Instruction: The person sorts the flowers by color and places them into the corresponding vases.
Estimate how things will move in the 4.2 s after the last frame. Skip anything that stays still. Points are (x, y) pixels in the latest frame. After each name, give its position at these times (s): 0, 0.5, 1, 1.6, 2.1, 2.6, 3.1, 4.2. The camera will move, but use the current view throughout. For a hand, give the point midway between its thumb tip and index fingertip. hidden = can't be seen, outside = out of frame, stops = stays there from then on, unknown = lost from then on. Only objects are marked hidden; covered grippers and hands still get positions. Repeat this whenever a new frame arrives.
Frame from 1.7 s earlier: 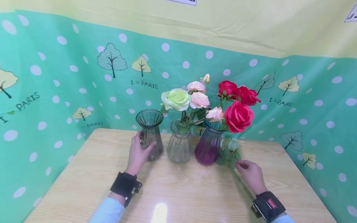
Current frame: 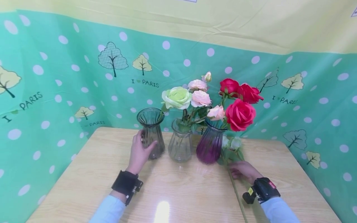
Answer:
pale green rose: (225, 154) (226, 153) (245, 148) (274, 149) (281, 149) (269, 145) (254, 137) (222, 124)
right hand: (227, 169) (225, 167) (235, 164) (247, 151) (248, 146) (235, 138) (222, 131) (191, 123)

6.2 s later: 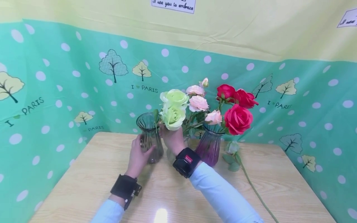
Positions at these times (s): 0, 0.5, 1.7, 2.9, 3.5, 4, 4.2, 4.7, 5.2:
pale green rose: (170, 119) (163, 116) stops
pale green rose: (234, 157) (234, 157) (234, 157) (234, 155) (232, 156) (239, 154) (244, 156) (260, 152) (274, 152)
right hand: (157, 123) (156, 130) (240, 156) (244, 169) (242, 172) (239, 170) (240, 168) (248, 161) (251, 157)

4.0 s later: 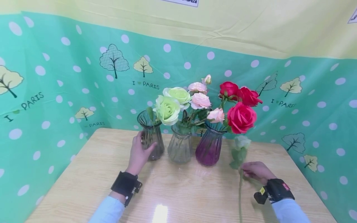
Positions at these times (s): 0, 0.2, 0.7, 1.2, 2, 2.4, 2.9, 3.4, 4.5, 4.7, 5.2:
pale green rose: (241, 154) (247, 155) (263, 152) (279, 154) (276, 156) (263, 150) (242, 141) (223, 135) (195, 116) (190, 114) (180, 113)
right hand: (240, 169) (242, 167) (250, 161) (254, 157) (234, 145) (224, 139) (207, 133) (191, 126) (173, 118) (170, 125) (164, 129)

